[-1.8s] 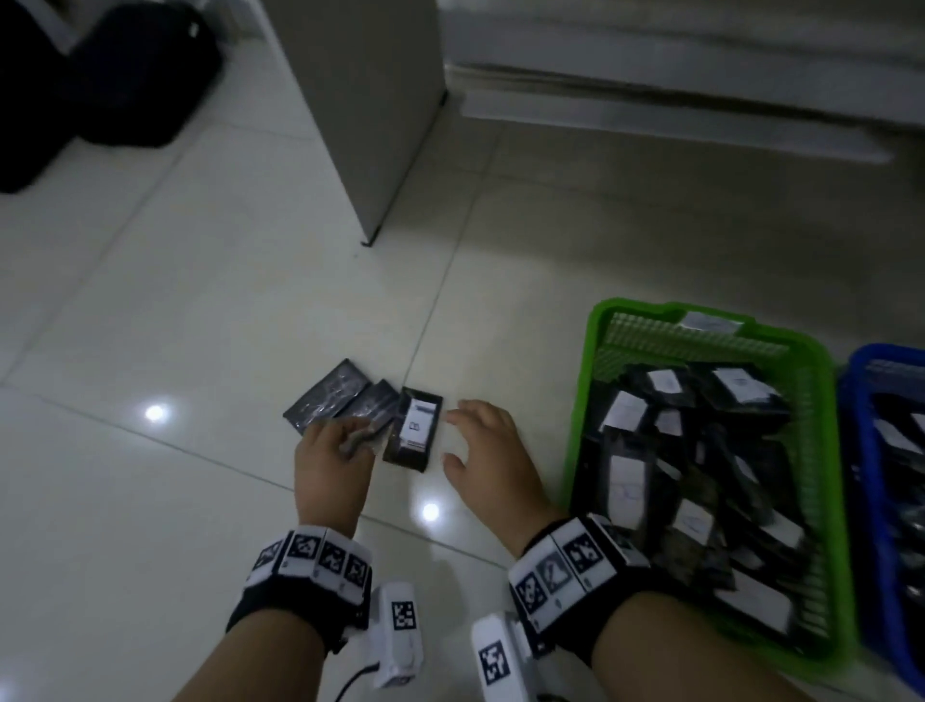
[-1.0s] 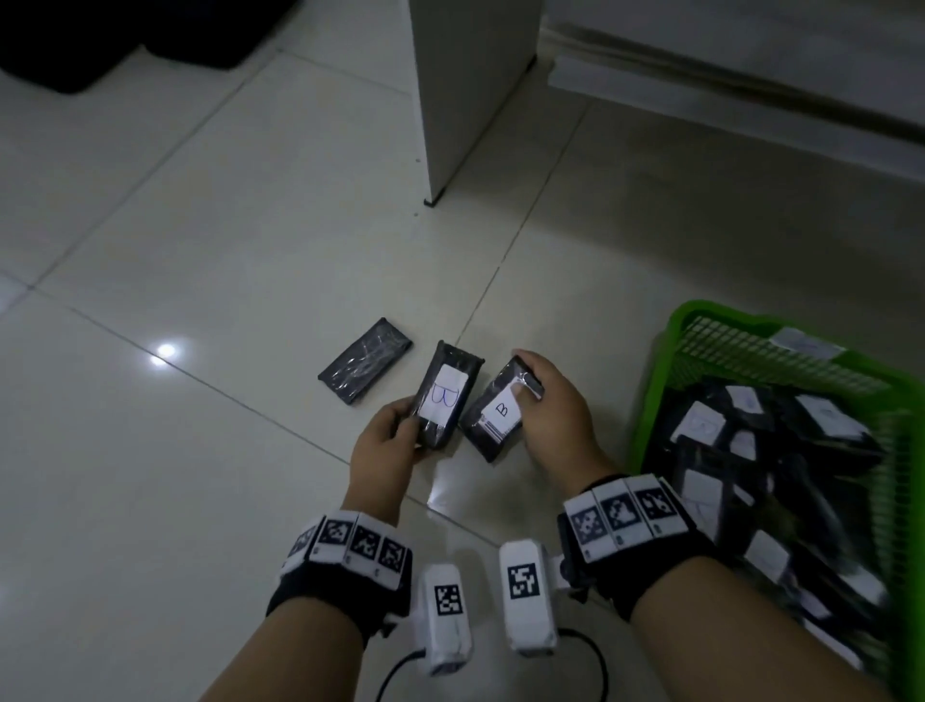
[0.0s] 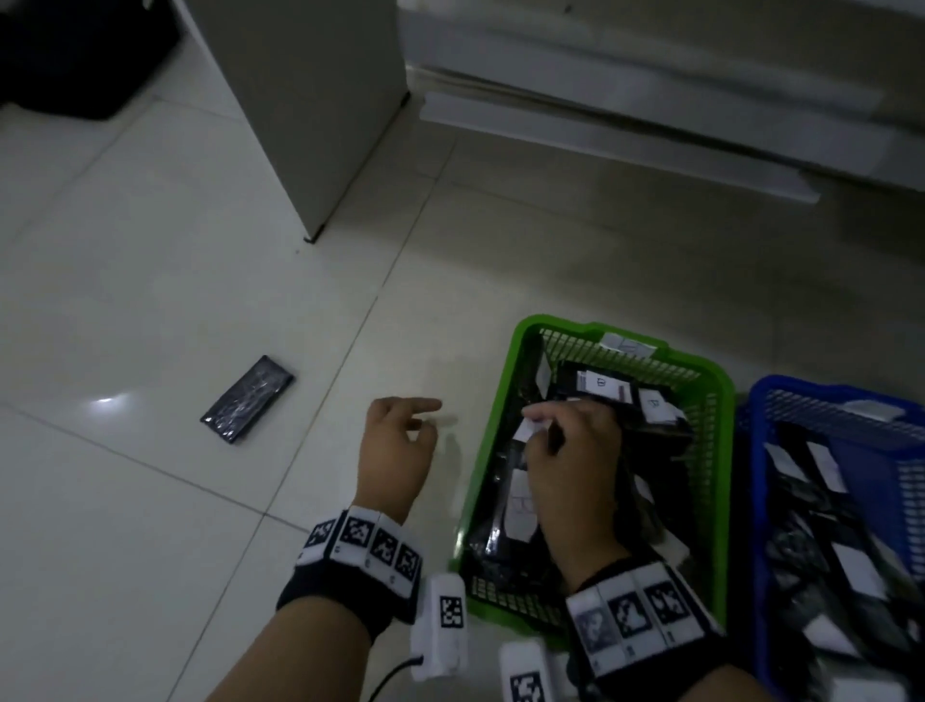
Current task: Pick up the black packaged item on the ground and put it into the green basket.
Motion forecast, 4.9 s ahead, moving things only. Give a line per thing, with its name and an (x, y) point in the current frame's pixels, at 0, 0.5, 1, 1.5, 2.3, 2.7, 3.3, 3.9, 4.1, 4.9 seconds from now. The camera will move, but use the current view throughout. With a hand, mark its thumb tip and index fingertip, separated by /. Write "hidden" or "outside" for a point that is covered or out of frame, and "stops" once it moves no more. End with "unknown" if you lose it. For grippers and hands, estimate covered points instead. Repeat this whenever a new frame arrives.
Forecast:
long glossy black packet labeled B: (247, 398) (261, 391) (299, 415) (557, 444) (550, 522) stops
black packet labeled A: (824, 466) (824, 466) (824, 466) (824, 466) (824, 466) (824, 466) (822, 467) (789, 466) (796, 457) (788, 445)
left hand: (426, 420)/(440, 402) (252, 443)/(233, 397) (266, 437)/(282, 432) (518, 467)/(529, 438) (652, 530)/(687, 521) (758, 492)/(799, 494) (752, 491)/(764, 431) (755, 505)/(767, 489) (757, 503)/(772, 483) (743, 470)/(766, 444)
right hand: (540, 435)/(523, 416) (333, 493)/(339, 429) (335, 449)/(346, 427) (576, 448)/(582, 443) (803, 558)/(786, 545) (891, 548)/(872, 527) (830, 484)/(842, 469) (807, 474)/(788, 479) (816, 467)/(810, 460) (820, 464)/(823, 434)

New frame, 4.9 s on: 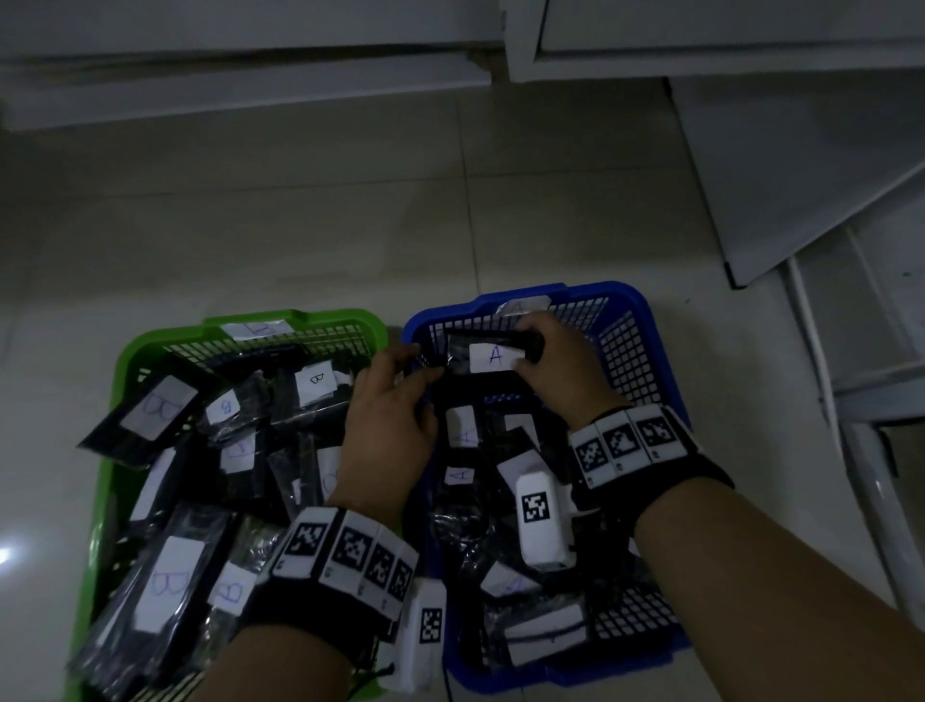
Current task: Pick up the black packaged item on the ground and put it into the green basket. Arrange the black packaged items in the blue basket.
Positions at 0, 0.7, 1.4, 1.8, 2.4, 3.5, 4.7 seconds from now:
black packet labeled A: (488, 355) (479, 374) (489, 389) stops
dark olive-black packet labeled A: (523, 470) (523, 470) (531, 478) (518, 474) (569, 398) (572, 388) (573, 390)
black packet with barcode label A: (461, 427) (461, 427) (461, 427) (470, 472) hidden hidden hidden
left hand: (416, 412)/(432, 372) (429, 426)/(446, 414) (489, 459)/(468, 423) (480, 462)/(472, 440) (499, 440)/(489, 401) (495, 442)/(486, 411) (502, 446)/(495, 420)
right hand: (510, 364)/(509, 331) (517, 385)/(522, 361) (515, 435)/(543, 454) (507, 441)/(537, 413) (569, 367)/(574, 353) (549, 451)/(557, 393) (541, 433)/(549, 410)

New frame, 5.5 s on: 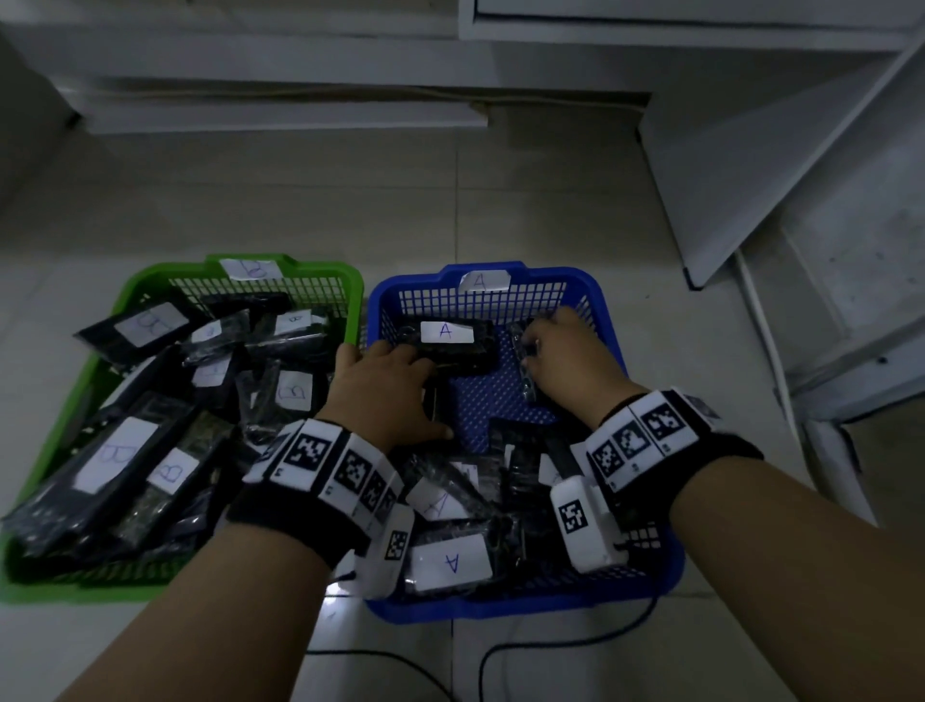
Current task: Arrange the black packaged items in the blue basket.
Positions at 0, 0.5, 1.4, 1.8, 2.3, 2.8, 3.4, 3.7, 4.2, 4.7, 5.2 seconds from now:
dark olive-black packet labeled A: (532, 356) (559, 353) stops
black packet with barcode label A: hidden (416, 393) (440, 402) (405, 338) (409, 335) (422, 342) (440, 350) (460, 350) (440, 324) stops
black packet with small label A: hidden hidden (472, 345) (474, 368) (456, 375) (448, 379) stops
glossy black packet with barcode label A: hidden hidden hidden (447, 440) (447, 440) (447, 440) (447, 440) (447, 440) (447, 440) (452, 430) (455, 421)
black packet with wide label A: (451, 562) (451, 562) (451, 562) (451, 562) (451, 562) (451, 562) (451, 562) (451, 562) (451, 562) (451, 562) (433, 520)
left hand: (458, 427)/(435, 366) (398, 399)/(411, 388) (423, 397)/(410, 356) (383, 353)/(376, 331) (380, 350)/(373, 315) (373, 340)/(387, 311) (390, 347)/(397, 326) (415, 360)/(418, 335) (419, 391)/(430, 364) (440, 454)/(442, 446) (446, 457)/(446, 446)
right hand: (527, 358)/(527, 342) (406, 399)/(433, 402) (471, 353)/(461, 353) (465, 377)/(494, 348) (468, 376)/(476, 385) (462, 407)/(470, 369) (487, 367)/(479, 359) (476, 351)/(478, 341) (468, 367)/(463, 366) (485, 436)/(484, 406) (502, 463)/(509, 424)

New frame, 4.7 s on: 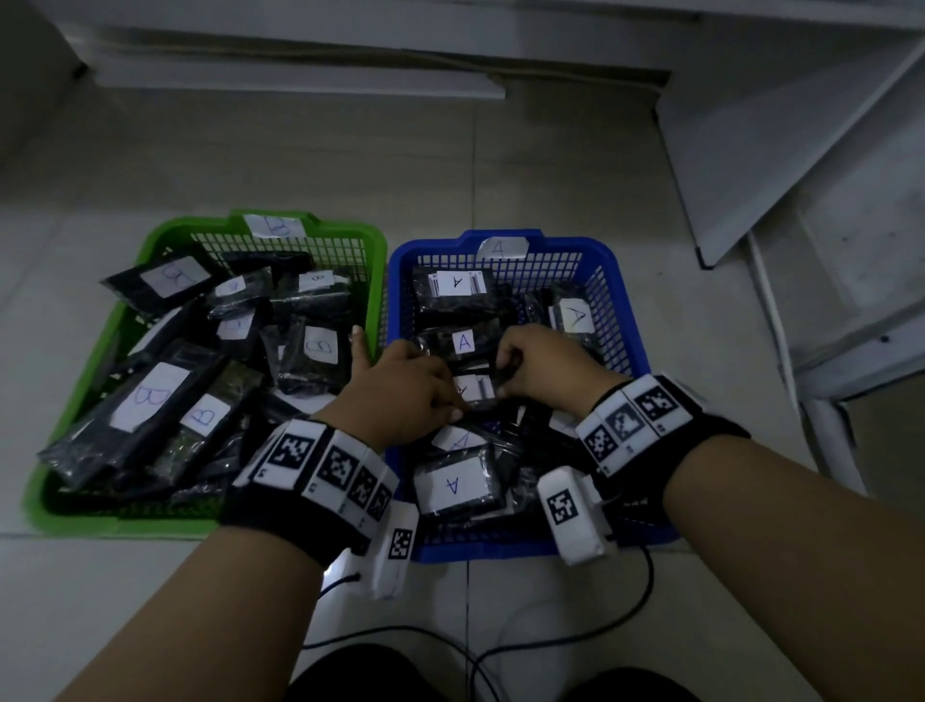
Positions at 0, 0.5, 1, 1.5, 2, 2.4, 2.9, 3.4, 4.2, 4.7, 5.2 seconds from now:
black packet with wide label A: (458, 483) (461, 468) (455, 468) (468, 465) hidden hidden hidden hidden hidden hidden hidden
wide black packet labeled A: hidden (605, 463) (605, 463) (605, 463) (605, 463) (609, 474) (601, 428) (631, 386) (630, 395) (627, 429) (613, 448)
left hand: (463, 409)/(463, 403) (468, 412)/(466, 404) (475, 417)/(477, 409) (532, 413)/(528, 379) (540, 423)/(534, 396) (561, 408)/(538, 402) (542, 410)/(531, 382) (531, 411)/(527, 391) (546, 488)/(551, 452) (503, 451)/(506, 420) (490, 445)/(496, 429)
right hand: (505, 395)/(503, 367) (520, 422)/(526, 387) (523, 414)/(526, 400) (567, 414)/(558, 384) (609, 424)/(599, 389) (600, 511)/(587, 434) (583, 456)/(581, 386) (598, 395)/(623, 338) (589, 390)/(615, 371) (584, 413)/(615, 396) (568, 418)/(570, 425)

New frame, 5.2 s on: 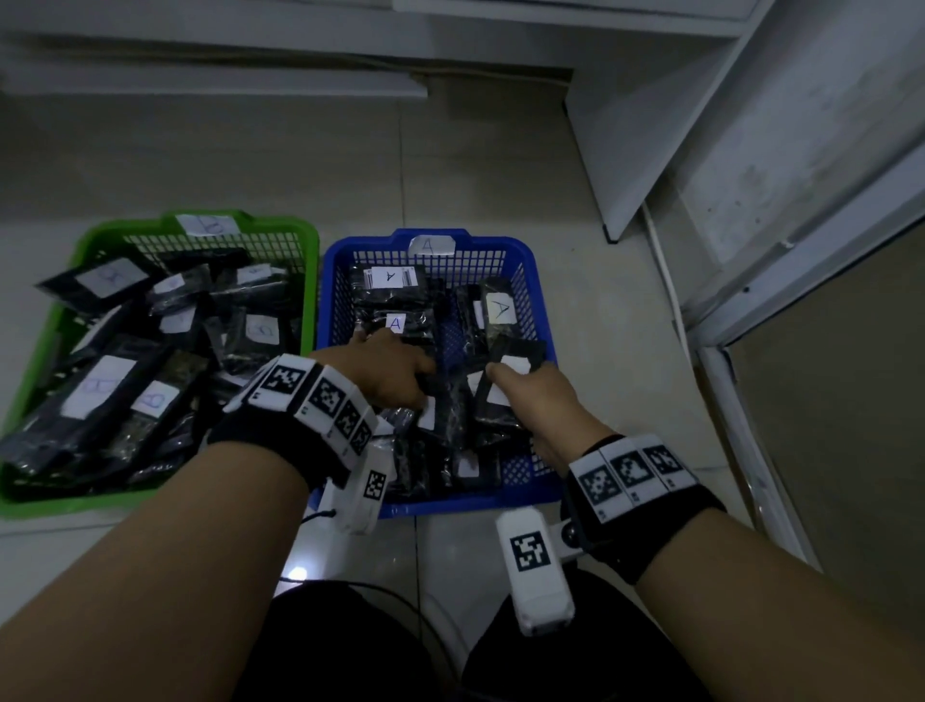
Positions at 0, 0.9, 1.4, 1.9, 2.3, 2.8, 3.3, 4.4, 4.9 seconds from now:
wide black packet labeled A: (507, 382) (482, 409) (459, 368) stops
large glossy black packet labeled A: hidden hidden hidden hidden hidden (414, 376) (406, 333) (380, 307) (396, 304)
left hand: (423, 403)/(430, 391) (427, 417)/(449, 407) (408, 396)/(423, 396) (403, 408)/(412, 380) (409, 403)/(421, 377) (399, 394)/(396, 332) (367, 349)/(368, 293) (362, 283)/(372, 261) (394, 346)/(369, 284)
right hand: (486, 372)/(488, 378) (512, 459)/(485, 382) (485, 452)/(472, 453) (486, 471)/(488, 466) (472, 468)/(485, 469) (407, 401)/(421, 393) (438, 346)/(437, 354) (446, 331)/(430, 320) (433, 300)/(443, 289)

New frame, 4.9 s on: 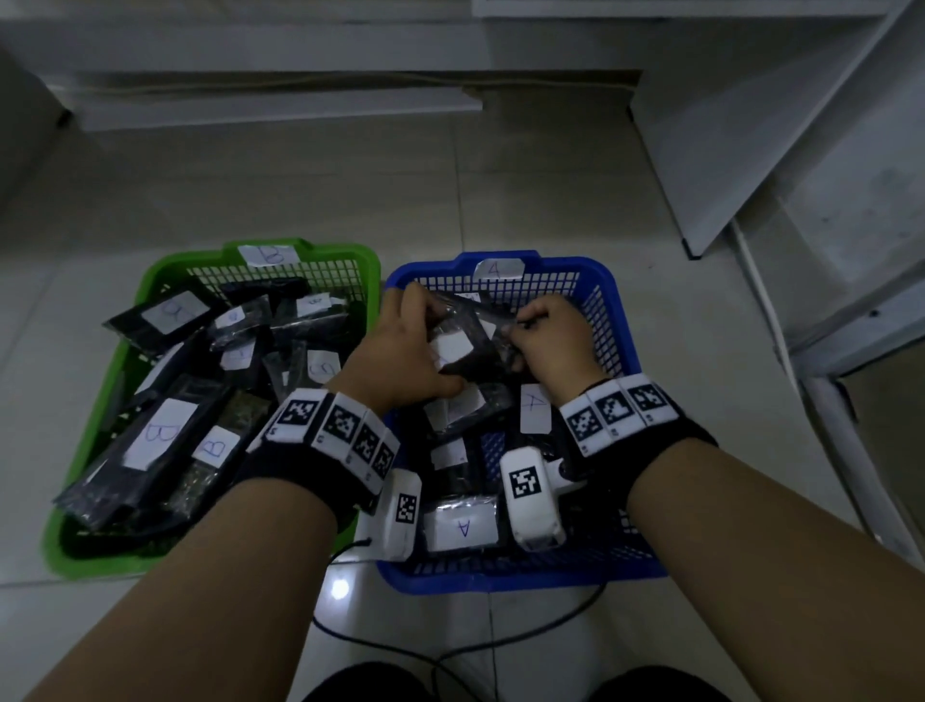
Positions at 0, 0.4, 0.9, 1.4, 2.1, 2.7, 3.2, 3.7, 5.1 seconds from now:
wide black packet labeled A: (535, 410) (535, 410) (535, 410) (542, 418) (566, 421) (560, 421) (548, 419) (548, 419) (538, 402)
left hand: (465, 386)/(437, 317) (468, 407)/(463, 342) (465, 423)/(454, 351) (461, 430)/(451, 374) (471, 441)/(492, 425) (473, 455)/(500, 414) (462, 540)/(472, 448) (445, 529)/(465, 461) (504, 436)/(514, 395)
right hand: (504, 330)/(516, 319) (502, 312)/(488, 285) (515, 354)/(499, 342) (535, 441)/(535, 403) (567, 453)/(539, 433) (569, 462)/(558, 463) (546, 523)/(554, 522) (549, 518)/(560, 519) (577, 503)/(570, 394)

